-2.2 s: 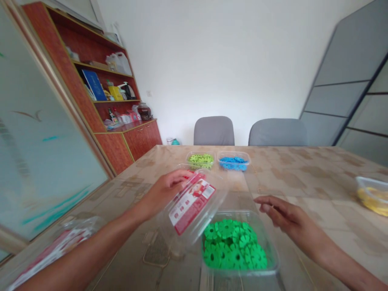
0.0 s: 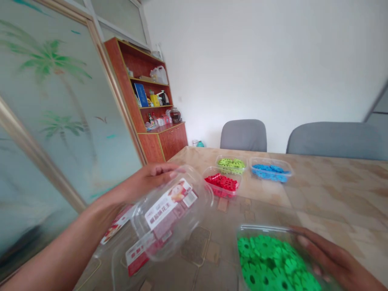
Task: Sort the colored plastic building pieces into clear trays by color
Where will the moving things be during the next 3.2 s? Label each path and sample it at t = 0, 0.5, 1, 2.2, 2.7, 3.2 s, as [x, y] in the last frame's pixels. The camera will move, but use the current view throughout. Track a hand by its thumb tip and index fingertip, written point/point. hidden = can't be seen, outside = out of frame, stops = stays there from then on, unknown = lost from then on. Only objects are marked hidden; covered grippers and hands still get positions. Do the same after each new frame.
clear tray of dark green pieces: hidden [302, 285] hidden [299, 290] outside outside
clear lid with maroon peanut label: [172, 209] [282, 266] hidden [294, 270] [298, 273] [296, 274]
left hand: [177, 175]/[184, 174] [291, 222]/[299, 228] [239, 218]/[238, 203] [254, 241]/[249, 235] [258, 239]/[250, 236] [252, 232]/[249, 242]

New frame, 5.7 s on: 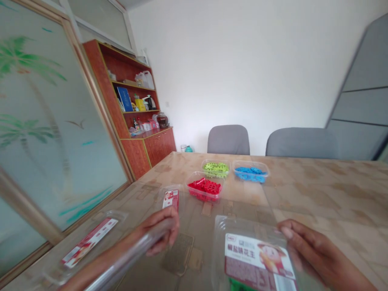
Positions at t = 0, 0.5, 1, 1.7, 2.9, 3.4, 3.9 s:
clear tray of dark green pieces: [249, 281] [249, 281] [268, 279] outside outside outside outside
clear lid with red label: [130, 255] [118, 252] [106, 249] [272, 270] [274, 279] [275, 283] [277, 284]
clear lid with maroon peanut label: [258, 260] [192, 215] [149, 223] stops
right hand: [280, 229]/[280, 245] [285, 227]/[282, 236] [280, 228]/[287, 250] [284, 239]/[280, 244] [281, 231]/[292, 249] [277, 229]/[288, 248] [277, 231]/[287, 250]

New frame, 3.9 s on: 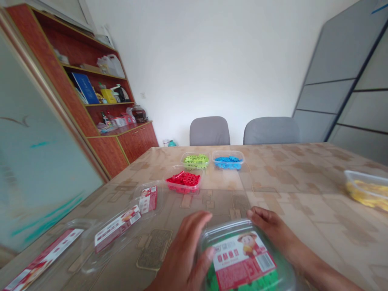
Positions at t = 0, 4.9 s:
clear tray of dark green pieces: [244, 273] [320, 194]
clear lid with red label: [242, 259] [320, 183]
left hand: [210, 250]/[210, 219] [211, 226]/[220, 211]
right hand: [246, 211]/[256, 226] [243, 159]/[241, 160]

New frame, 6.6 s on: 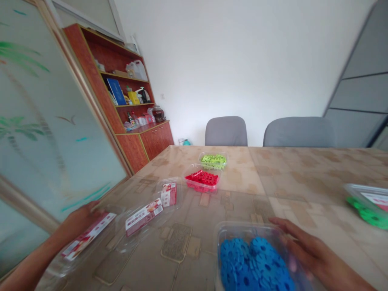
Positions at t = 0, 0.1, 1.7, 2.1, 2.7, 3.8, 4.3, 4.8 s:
clear lid with red and white label: [89, 235] [90, 234] [171, 221] [209, 211] [248, 228] [125, 227] stops
clear lid with red and white label: [169, 194] [169, 194] [169, 194] [169, 194] [169, 194] [168, 194] [166, 167] [227, 240]
left hand: [102, 204]/[104, 206] [100, 206]/[102, 213] [180, 185]/[179, 174] [187, 192]/[187, 175] [213, 214]/[203, 195] [169, 173]/[172, 172] [151, 153]/[147, 154] [237, 196]/[241, 197]

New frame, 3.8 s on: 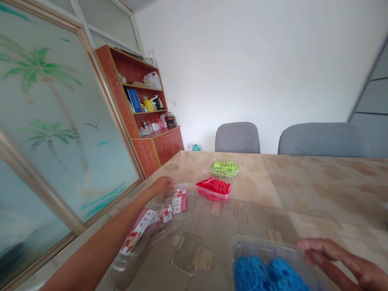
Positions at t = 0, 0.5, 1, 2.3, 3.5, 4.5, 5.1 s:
clear tray of blue pieces: [270, 271] [270, 271] [270, 271] [270, 271] [270, 271] [270, 271] outside
clear lid with maroon peanut label: [162, 216] [162, 216] hidden hidden [169, 210] [259, 269] [279, 275]
clear lid with red and white label: [179, 200] [178, 173] [240, 257] [168, 254] stops
left hand: [182, 179]/[184, 178] [165, 159]/[161, 159] [253, 208]/[258, 210] [170, 207]/[167, 205] [178, 197]/[176, 195] [276, 226]/[288, 226] [225, 228]/[222, 219]

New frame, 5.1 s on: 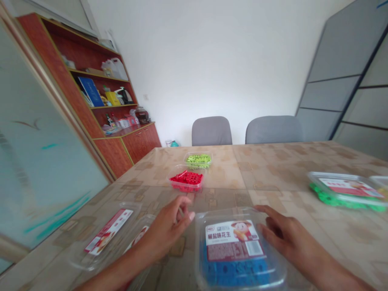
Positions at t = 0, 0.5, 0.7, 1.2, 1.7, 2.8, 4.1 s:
clear tray of blue pieces: [238, 260] [236, 262] [236, 259] [237, 257] [237, 255] [237, 272] [239, 269]
clear lid with maroon peanut label: [234, 241] [234, 246] [234, 246] [235, 245] [234, 244] [234, 252] [237, 257]
left hand: [194, 215]/[193, 207] [203, 226]/[204, 225] [204, 227]/[205, 221] [203, 226]/[206, 216] [204, 221]/[208, 220] [205, 225]/[201, 222] [203, 226]/[202, 240]
right hand: [260, 223]/[252, 212] [257, 226]/[252, 227] [252, 215]/[259, 230] [249, 215]/[254, 226] [239, 205]/[247, 219] [261, 237]/[248, 229] [271, 226]/[261, 232]

